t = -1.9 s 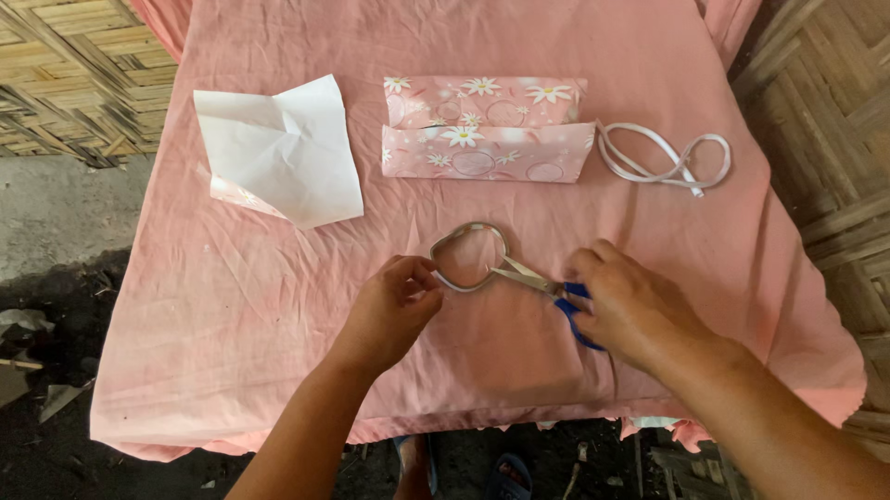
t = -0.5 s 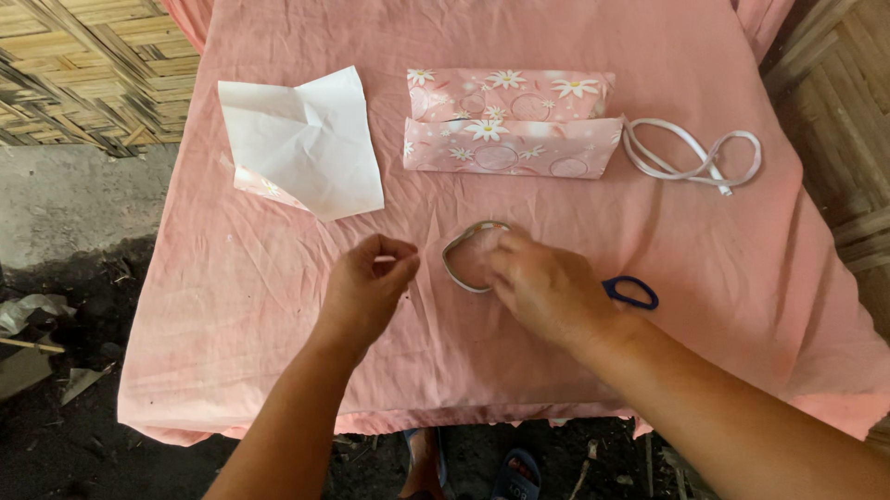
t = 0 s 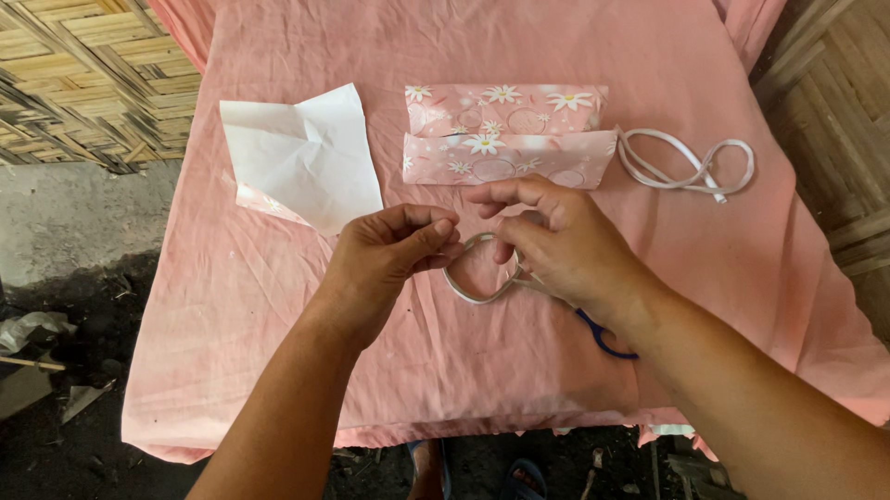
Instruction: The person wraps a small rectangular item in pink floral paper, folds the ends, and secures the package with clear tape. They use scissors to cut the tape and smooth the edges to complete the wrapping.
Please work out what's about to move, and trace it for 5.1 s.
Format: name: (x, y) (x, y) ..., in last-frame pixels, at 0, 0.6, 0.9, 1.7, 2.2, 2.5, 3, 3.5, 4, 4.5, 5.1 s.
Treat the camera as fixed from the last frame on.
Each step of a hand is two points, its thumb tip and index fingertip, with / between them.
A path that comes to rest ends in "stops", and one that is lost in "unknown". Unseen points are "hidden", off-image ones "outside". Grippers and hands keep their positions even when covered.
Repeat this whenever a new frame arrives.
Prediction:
pink floral wrapped package: (508, 135) (508, 135) (508, 135) (487, 126) (484, 133) (487, 138) (495, 141) (497, 142) (498, 142) (503, 147) (505, 148)
piece of clear tape: (463, 233) (465, 217) (470, 181) (469, 139) (468, 142) (471, 143) (475, 142) (475, 139) (459, 140) (453, 137) (460, 144)
left hand: (441, 224)/(451, 226) (449, 214)/(458, 217) (439, 184)/(430, 168) (449, 156)/(456, 133) (446, 158)/(450, 144) (445, 149)/(444, 151) (452, 151)/(450, 151) (455, 160)/(445, 152) (453, 160)/(448, 129) (449, 158)/(457, 117) (451, 163)/(455, 127)
right hand: (494, 224)/(472, 206) (476, 214)/(477, 217) (487, 186)/(493, 187) (487, 134)/(496, 136) (487, 132)/(494, 138) (490, 129)/(498, 132) (490, 125)/(497, 123) (488, 127)/(498, 127) (464, 143)/(479, 143) (458, 141)/(464, 151) (468, 153)/(482, 153)

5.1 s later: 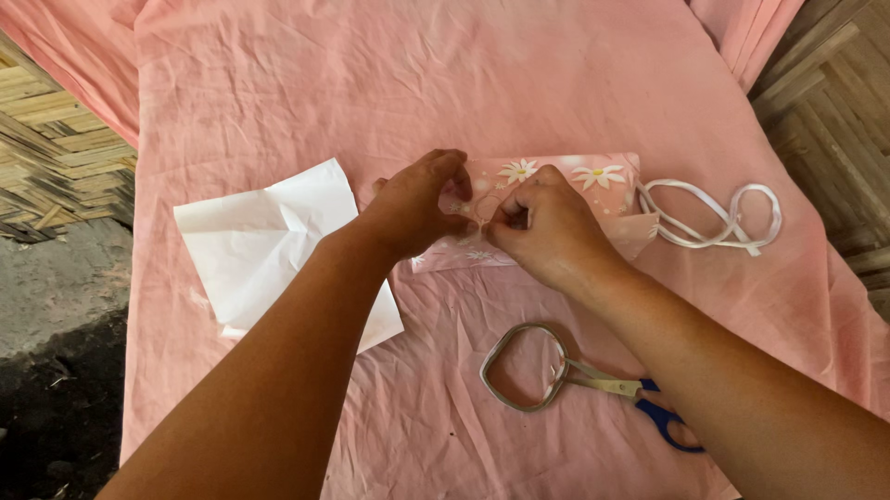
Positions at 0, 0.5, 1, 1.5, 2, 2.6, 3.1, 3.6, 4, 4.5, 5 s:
pink floral wrapped package: (524, 210) (526, 209) (525, 212) (526, 213) (525, 213) (530, 213) (517, 211) (521, 205) (501, 210) (500, 215) (494, 209)
left hand: (466, 238)/(464, 190) (470, 232)/(467, 180) (454, 209)/(470, 169) (468, 232)/(458, 198) (467, 232)/(457, 199) (449, 198)/(475, 150) (497, 223)/(493, 161) (504, 229)/(494, 152) (460, 229)/(435, 183) (487, 284)/(476, 220) (484, 265)/(474, 213)
right hand: (491, 232)/(507, 229) (489, 234)/(510, 232) (480, 236)/(509, 237) (481, 237)/(510, 236) (474, 241)/(522, 223) (537, 209)/(556, 179) (636, 233)/(645, 192) (600, 255)/(617, 233) (556, 262)/(568, 203) (548, 256)/(542, 216) (554, 265)/(552, 246)

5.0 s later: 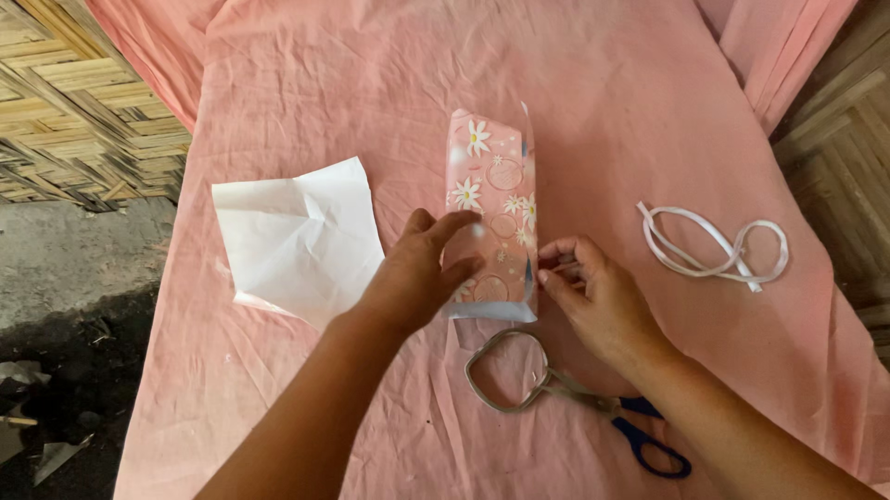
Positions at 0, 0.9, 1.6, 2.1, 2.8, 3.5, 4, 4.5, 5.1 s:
left hand: (475, 266)/(472, 218) (491, 261)/(471, 232) (504, 265)/(472, 238) (500, 273)/(476, 234) (506, 276)/(479, 234) (457, 260)/(459, 239) (475, 270)/(437, 263) (460, 271)/(449, 270) (469, 266)/(459, 285)
right hand: (543, 275)/(545, 258) (543, 265)/(544, 257) (529, 264)/(540, 263) (527, 267)/(536, 245) (528, 274)/(531, 252) (521, 278)/(541, 260) stops

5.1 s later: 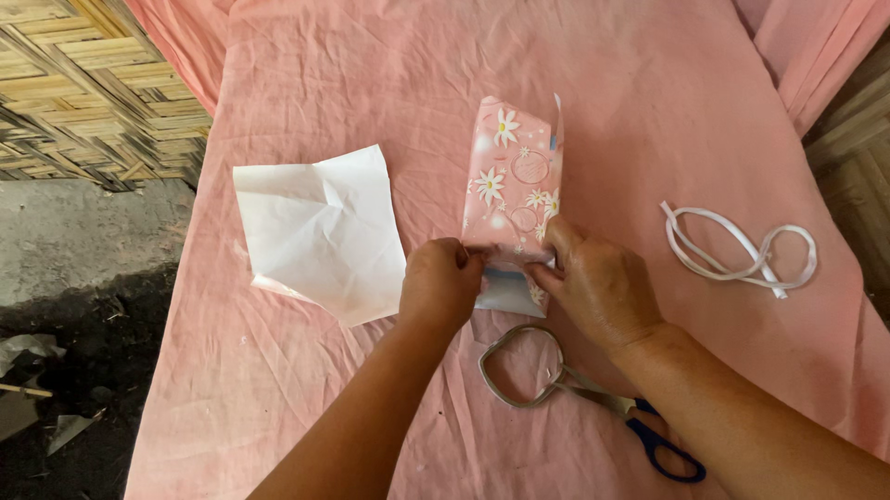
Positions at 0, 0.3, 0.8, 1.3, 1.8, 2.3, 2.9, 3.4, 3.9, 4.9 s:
left hand: (480, 256)/(469, 275) (467, 255)/(459, 254) (478, 247)/(472, 224) (488, 259)/(486, 213) (498, 255)/(524, 184) (488, 268)/(532, 162) (508, 271)/(529, 164) (514, 273)/(525, 165) (520, 271)/(522, 164) (522, 273)/(522, 169)
right hand: (530, 267)/(555, 248) (529, 266)/(554, 244) (530, 268)/(555, 247) (529, 269)/(554, 248) (527, 267)/(550, 245) (525, 272)/(550, 240) (541, 257)/(562, 281) (547, 262)/(560, 278) (546, 255)/(554, 268) (548, 263)/(557, 289)

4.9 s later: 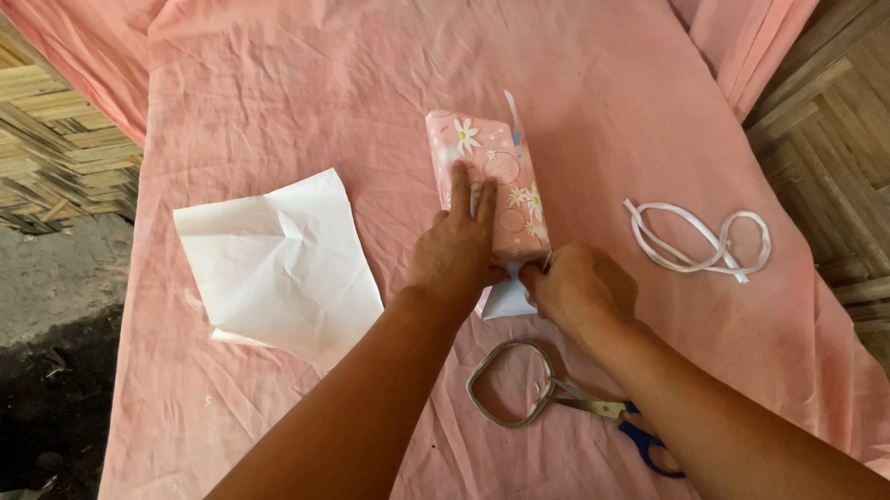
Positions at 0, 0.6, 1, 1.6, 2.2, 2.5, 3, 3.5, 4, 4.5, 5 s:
left hand: (500, 286)/(490, 179) (501, 277)/(486, 179) (501, 284)/(486, 178) (505, 263)/(485, 217) (472, 271)/(479, 232) (473, 274)/(477, 226) (488, 261)/(485, 230) (498, 276)/(485, 230) (483, 283)/(481, 225) (471, 263)/(487, 220) (485, 263)/(482, 219)
right hand: (526, 274)/(538, 299) (540, 286)/(533, 278) (534, 278)/(539, 266) (533, 266)/(538, 226) (535, 268)/(547, 234) (528, 272)/(545, 238) (523, 281)/(547, 239) (526, 267)/(542, 236) (549, 279)/(543, 237) (539, 272)/(554, 243) (531, 267)/(549, 228)

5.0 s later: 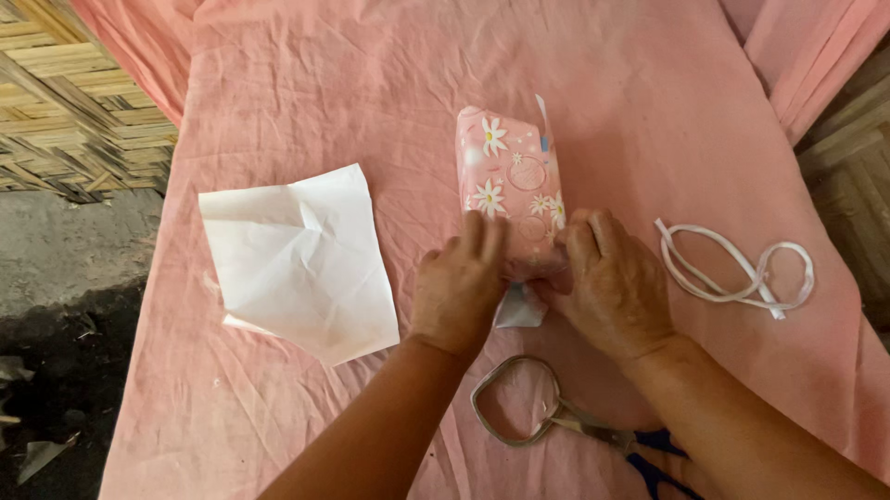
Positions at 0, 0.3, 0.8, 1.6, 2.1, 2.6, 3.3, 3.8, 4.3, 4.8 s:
pink floral wrapped package: (512, 210) (515, 210) (508, 198) (508, 200) (512, 194) (513, 194) (515, 191) (513, 190) (520, 177) (517, 165)
left hand: (497, 271)/(498, 226) (499, 286)/(443, 244) (488, 281)/(453, 273) (488, 287)/(449, 271) (487, 292)/(470, 285) (482, 303)/(482, 300) (488, 305)/(491, 304) (484, 292)/(495, 261) (490, 249)/(498, 240) (494, 221)/(499, 215)
right hand: (544, 279)/(565, 241) (537, 292)/(565, 243) (526, 281)/(548, 232) (527, 285)/(547, 231) (530, 281)/(543, 227) (530, 280)/(543, 225) (530, 280)/(542, 223) (529, 275)/(549, 218) (540, 255)/(559, 234) (546, 252)/(550, 229)

